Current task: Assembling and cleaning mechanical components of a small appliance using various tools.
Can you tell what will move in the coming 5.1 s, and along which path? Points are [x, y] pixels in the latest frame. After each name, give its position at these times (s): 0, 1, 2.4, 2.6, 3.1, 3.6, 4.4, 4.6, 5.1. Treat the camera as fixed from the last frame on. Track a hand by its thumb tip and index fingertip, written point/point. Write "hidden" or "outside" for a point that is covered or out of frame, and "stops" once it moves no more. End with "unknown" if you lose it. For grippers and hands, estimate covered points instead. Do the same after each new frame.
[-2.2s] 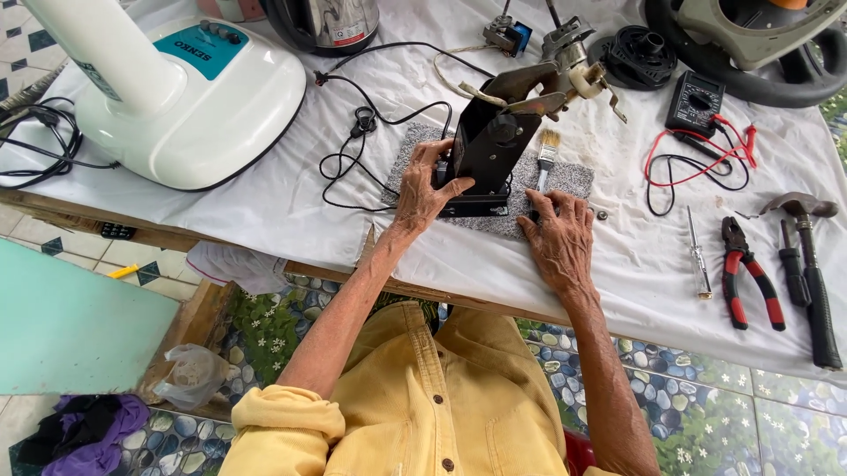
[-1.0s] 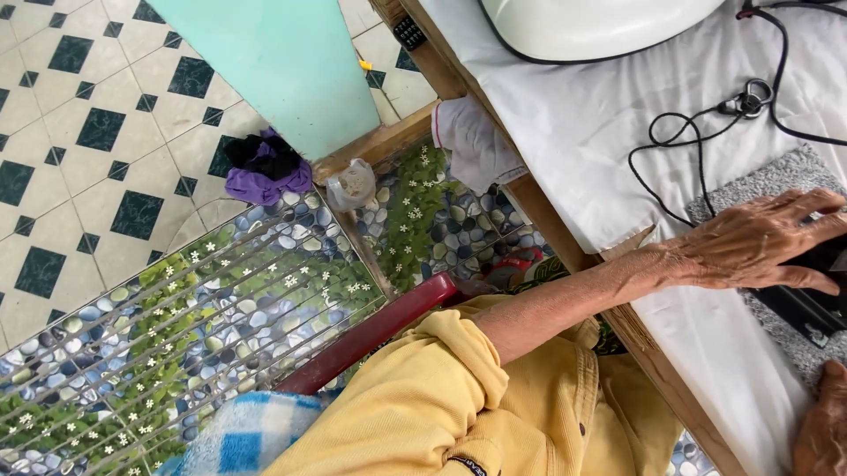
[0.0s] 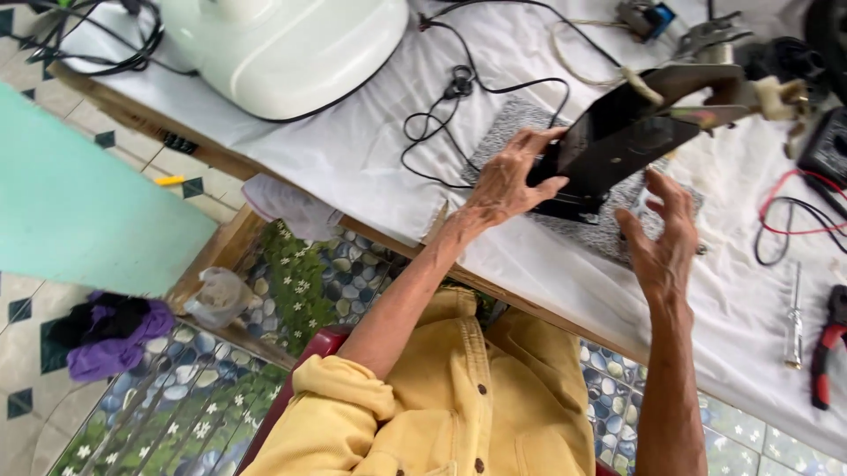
black metal appliance bracket assembly: [615, 148] [606, 175] stops
clear plastic bag: [218, 297] [218, 297] [222, 284] [232, 282] [298, 221] [298, 220] [301, 212] [304, 210] hidden
left hand: [564, 181]/[563, 130] [466, 293]/[454, 260] [216, 280]/[217, 285] [227, 256]/[227, 261] [293, 196]/[298, 203] [299, 191]/[306, 188] [315, 183]/[311, 180] [319, 185]/[316, 184] [266, 224]/[256, 222]
right hand: [619, 207]/[649, 169] [432, 220]/[423, 206] [247, 179]/[253, 169] [249, 190]/[255, 176] [272, 192]/[274, 178] [266, 190]/[269, 180] [302, 187]/[291, 175] [287, 187]/[279, 175] [245, 219]/[241, 210]

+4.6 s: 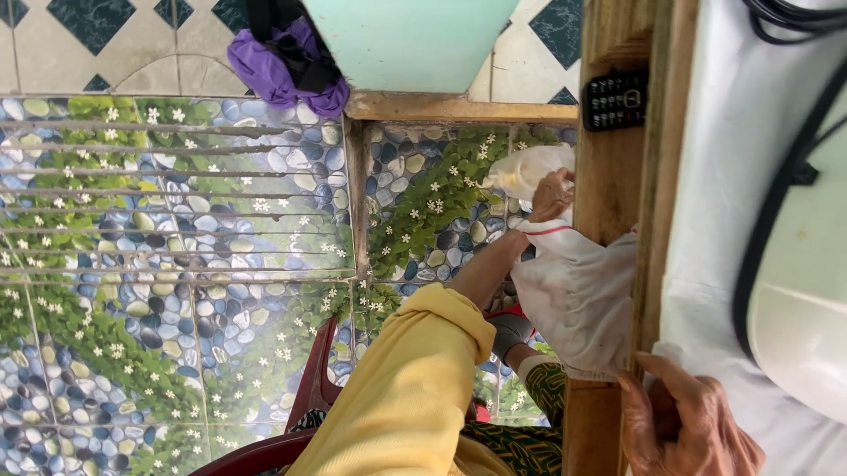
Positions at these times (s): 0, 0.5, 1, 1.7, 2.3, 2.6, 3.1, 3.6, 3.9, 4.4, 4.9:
left hand: [577, 188]/[576, 183] [502, 165]/[498, 151] [656, 429]/[662, 380] outside outside outside outside outside outside outside outside
right hand: [630, 364]/[649, 355] [571, 401]/[585, 395] outside outside outside outside outside outside outside outside outside

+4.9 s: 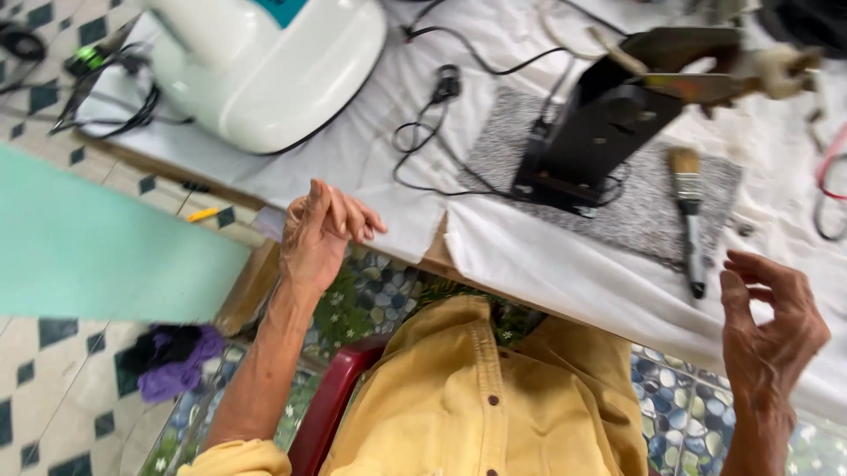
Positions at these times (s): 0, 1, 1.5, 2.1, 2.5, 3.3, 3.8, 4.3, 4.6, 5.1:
white cloth rag: [270, 222] [291, 239] [312, 287] [324, 291] [326, 300] [344, 289] [342, 300] [344, 305] [315, 296] [296, 243]
left hand: [317, 184]/[345, 235] [253, 230]/[257, 231] [278, 257]/[286, 261] [271, 276]/[282, 275] [273, 286]/[283, 272] [352, 311]/[355, 311] [333, 286]/[332, 299] [337, 300]/[341, 303] [243, 306]/[337, 276] [184, 311]/[273, 232]

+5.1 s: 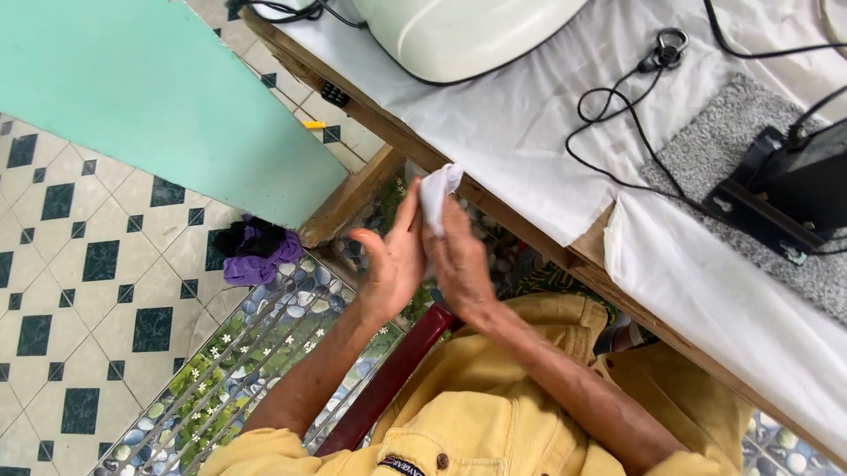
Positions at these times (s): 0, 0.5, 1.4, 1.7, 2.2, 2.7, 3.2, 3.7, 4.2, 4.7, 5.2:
white cloth rag: [437, 196] [416, 240] [450, 264] [442, 263] [434, 256] [430, 250] [430, 263] [433, 261] [422, 269] [408, 253] [437, 269]
left hand: [335, 239]/[419, 178] [321, 197]/[409, 153] [442, 247]/[437, 199] [357, 209]/[444, 181] [428, 253]/[430, 228] [384, 240]/[395, 198] [398, 292]/[385, 275] [385, 280]/[371, 281] [408, 282]/[410, 279] [389, 252]/[405, 226] [398, 241]/[437, 242]
right hand: [435, 234]/[427, 204] [414, 274]/[387, 247] [448, 213]/[444, 225] [458, 205]/[427, 201] [439, 237]/[436, 219] [456, 262]/[463, 214] [471, 316]/[483, 297] [481, 301]/[478, 268] [425, 304]/[419, 253] [446, 233]/[441, 204] [439, 266]/[446, 227]

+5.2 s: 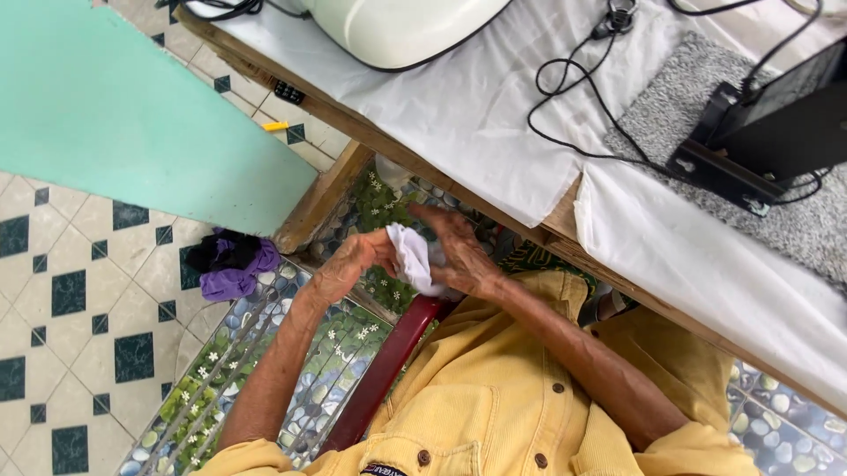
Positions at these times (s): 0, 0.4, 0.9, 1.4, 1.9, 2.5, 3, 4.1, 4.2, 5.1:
white cloth rag: [414, 259] [394, 269] [398, 239] [409, 231] [423, 209] [440, 191] [441, 189] [446, 194] stops
left hand: [370, 235]/[411, 231] [397, 260]/[412, 253] [350, 259]/[355, 256] [334, 221]/[335, 219] [336, 167]/[337, 165] [372, 118]/[370, 117] [384, 140]/[377, 127] [437, 223]/[429, 197] [467, 243]/[461, 217] outside
right hand: [416, 255]/[419, 215] [412, 282]/[405, 235] [454, 274]/[455, 254] [476, 235]/[485, 222] [483, 198]/[503, 197] [503, 211]/[520, 204] [491, 208]/[499, 205] [805, 373]/[777, 345] outside outside

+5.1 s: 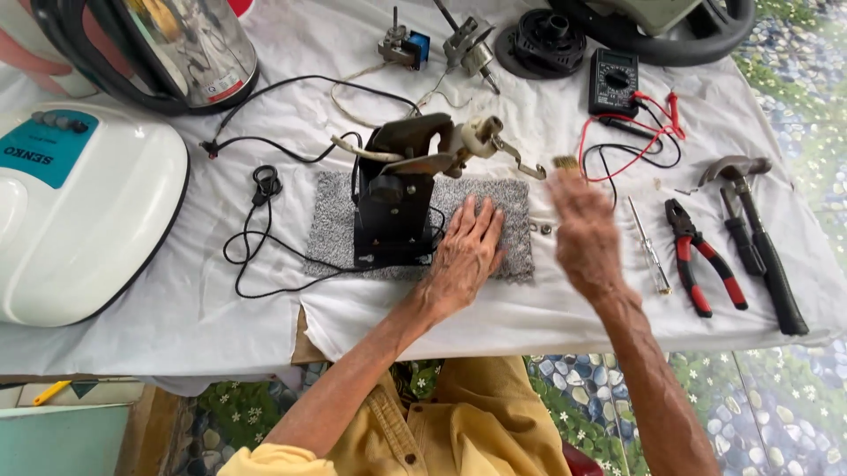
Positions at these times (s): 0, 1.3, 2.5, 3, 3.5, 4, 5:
paintbrush with grey handle: [569, 178] [576, 210] stops
left hand: [505, 248]/[500, 213] [484, 281]/[487, 242] [424, 362]/[412, 322] [355, 365]/[353, 370] [344, 296]/[333, 270] [386, 244]/[338, 161] [371, 217]/[346, 180]
right hand: [571, 215]/[548, 183] [478, 218]/[472, 183] [510, 321]/[507, 296] [499, 361]/[499, 362] [555, 235]/[559, 225] [538, 237]/[541, 223] [388, 245]/[413, 195]

